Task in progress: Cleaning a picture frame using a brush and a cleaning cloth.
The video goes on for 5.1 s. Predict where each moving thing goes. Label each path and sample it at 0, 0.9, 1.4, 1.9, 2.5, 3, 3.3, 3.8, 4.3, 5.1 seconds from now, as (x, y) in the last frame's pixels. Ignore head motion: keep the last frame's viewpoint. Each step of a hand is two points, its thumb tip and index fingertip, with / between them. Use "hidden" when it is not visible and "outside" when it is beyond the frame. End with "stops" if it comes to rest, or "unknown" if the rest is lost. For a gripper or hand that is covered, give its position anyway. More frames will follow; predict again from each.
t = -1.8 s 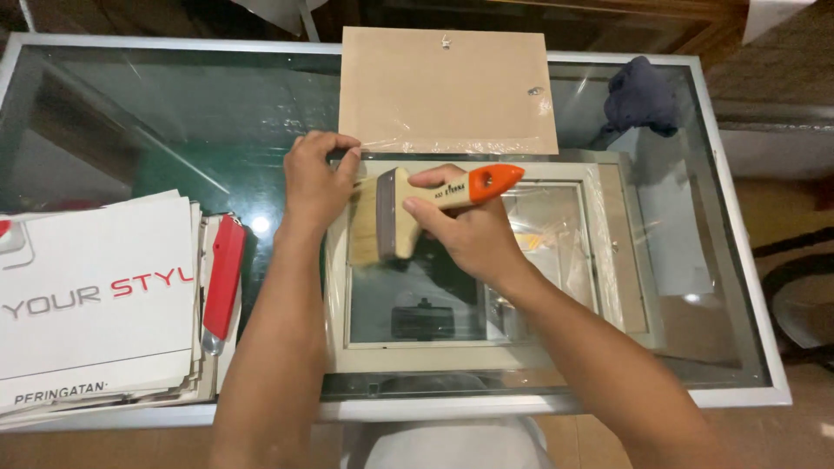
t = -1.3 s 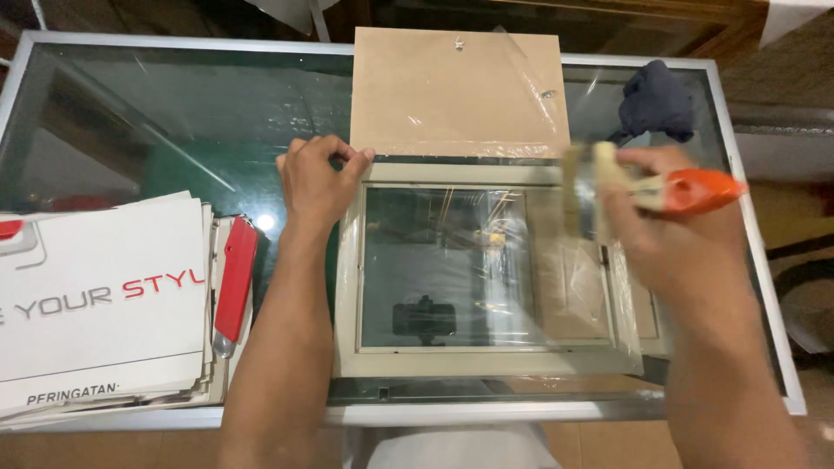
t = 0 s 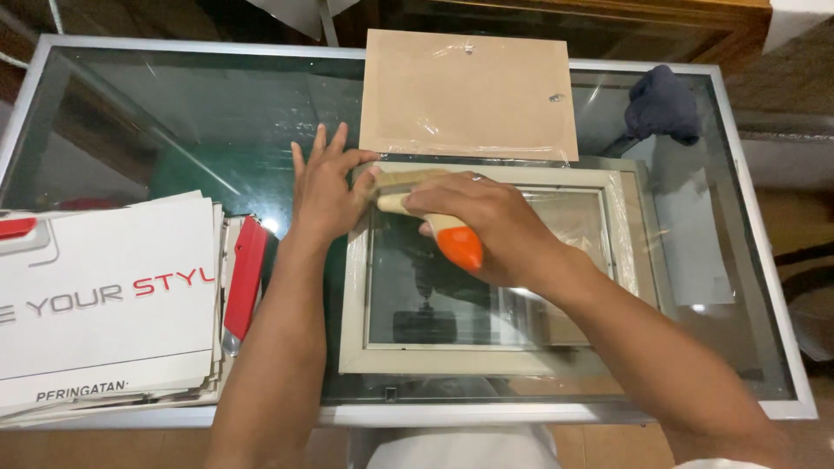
wide paintbrush with orange-tipped handle: (424, 208) (563, 293) (572, 301) (619, 318) (680, 335) (679, 285) (476, 310) (630, 246) (688, 229) (648, 231)
left hand: (373, 175)/(374, 156) (373, 175)/(369, 166) (372, 175)/(368, 167) (372, 178)/(367, 167) (373, 178)/(369, 169) (372, 179)/(368, 169) (374, 178)/(369, 169) (377, 176)/(369, 169) (376, 178)/(364, 170) (376, 176)/(362, 168)
right hand: (431, 236)/(411, 208) (570, 317)/(548, 297) (587, 319)/(562, 302) (634, 343)/(612, 322) (699, 344)/(653, 337) (779, 290)/(754, 260) (535, 329)/(517, 300) (711, 237)/(693, 221) (784, 219)/(763, 200) (725, 217)/(714, 201)

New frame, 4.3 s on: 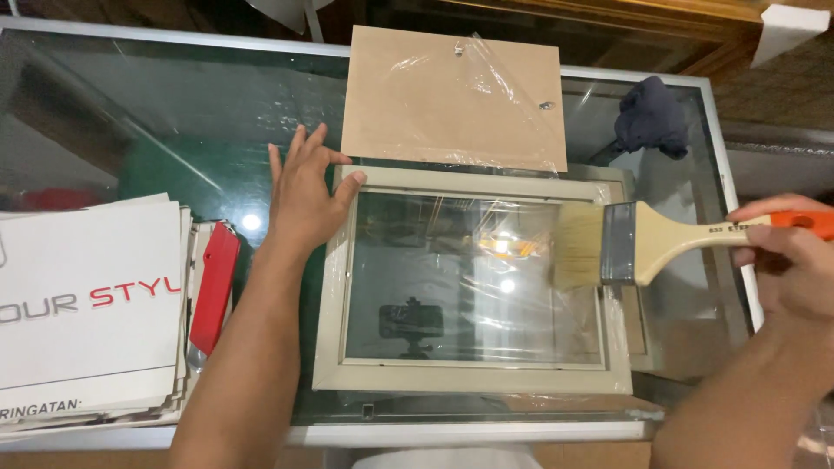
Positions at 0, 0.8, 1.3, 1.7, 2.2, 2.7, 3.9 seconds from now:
wide paintbrush with orange-tipped handle: (671, 240) (633, 242) (650, 236) (452, 239) (609, 241) (671, 250) (466, 310)
right hand: (764, 233)/(745, 214) (708, 230)/(699, 214) (734, 230)/(722, 213) (497, 270)/(490, 230) (683, 230)/(674, 210) (762, 241)/(740, 223) (524, 334)/(505, 302)

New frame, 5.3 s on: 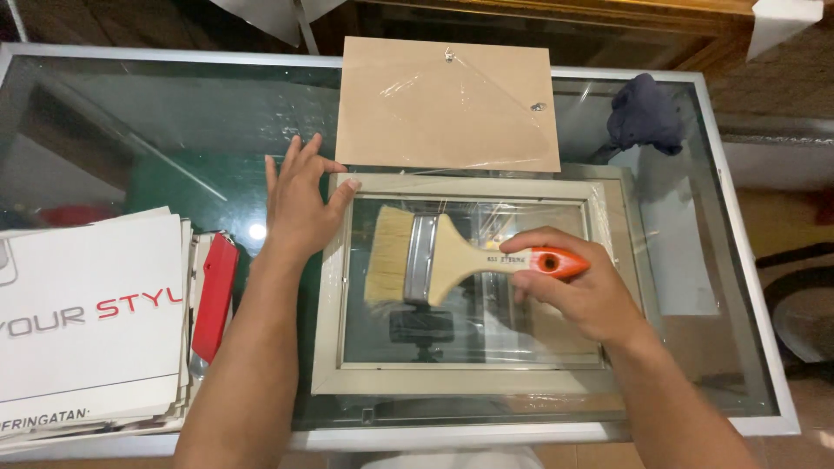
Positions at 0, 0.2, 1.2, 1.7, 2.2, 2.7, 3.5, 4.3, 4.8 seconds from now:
wide paintbrush with orange-tipped handle: (465, 259) (546, 241) (674, 235) (491, 248) (536, 240) (676, 229) (673, 239) (633, 242) (637, 245)
right hand: (519, 285)/(507, 254) (615, 252)/(616, 240) (767, 227)/(748, 213) (550, 263)/(536, 238) (593, 237)/(580, 224) (767, 220)/(755, 205) (765, 219)/(745, 213) (712, 218)/(699, 213) (717, 228)/(703, 216)

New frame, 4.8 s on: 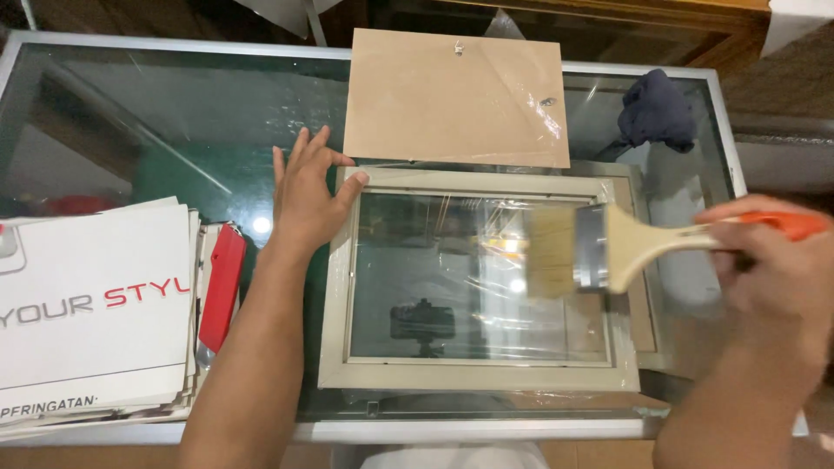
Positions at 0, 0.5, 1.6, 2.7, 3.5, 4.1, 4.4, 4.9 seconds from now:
wide paintbrush with orange-tipped handle: (645, 244) (473, 274) (684, 243) (493, 231) (470, 236) (634, 232) (452, 249) (639, 247)
right hand: (727, 227)/(713, 215) (519, 275)/(509, 253) (782, 220)/(771, 217) (550, 247)/(544, 206) (512, 259)/(510, 221) (713, 220)/(703, 206) (508, 284)/(495, 241) (720, 237)/(698, 222)

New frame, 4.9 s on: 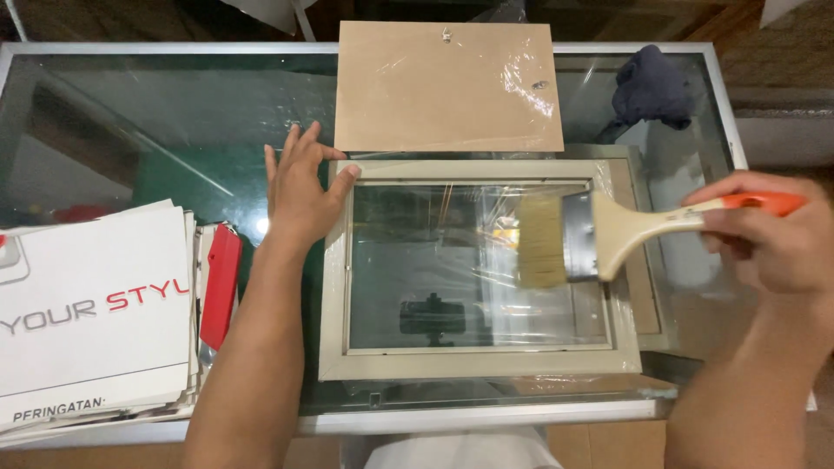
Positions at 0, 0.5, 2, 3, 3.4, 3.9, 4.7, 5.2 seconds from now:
wide paintbrush with orange-tipped handle: (635, 229) (537, 254) (471, 290) (550, 247) (595, 227) (633, 223) (652, 214) (493, 227)
right hand: (716, 214)/(693, 201) (605, 256)/(584, 232) (530, 288)/(509, 262) (620, 244)/(601, 221) (660, 219)/(651, 201) (710, 218)/(696, 201) (736, 207)/(721, 192) (546, 230)/(537, 205)

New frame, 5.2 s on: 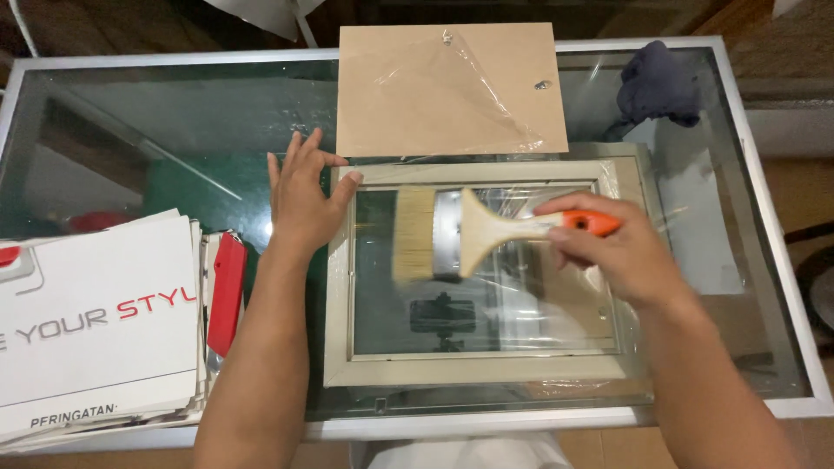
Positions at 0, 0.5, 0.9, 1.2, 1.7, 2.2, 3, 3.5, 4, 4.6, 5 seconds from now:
wide paintbrush with orange-tipped handle: (495, 231) (566, 218) (527, 219) (665, 202) (487, 234) (700, 206) (519, 257) (547, 265) (335, 181) (500, 263) (330, 230)
left hand: (357, 176)/(345, 168) (357, 178)/(345, 173) (357, 179)/(344, 173) (357, 179)/(344, 172) (358, 175)/(347, 167) (358, 180)/(346, 173) (358, 180)/(345, 174) (513, 302)/(510, 219) (316, 171)/(286, 163) (469, 234)/(458, 224) (298, 200)/(292, 187)
right hand: (549, 233)/(541, 208) (634, 205)/(627, 194) (592, 218)/(584, 199) (749, 190)/(737, 180) (539, 243)/(533, 214) (797, 212)/(779, 195) (590, 240)/(579, 227) (557, 289)/(563, 279) (640, 185)/(641, 168) (605, 186)/(604, 165) (598, 191)/(608, 161)

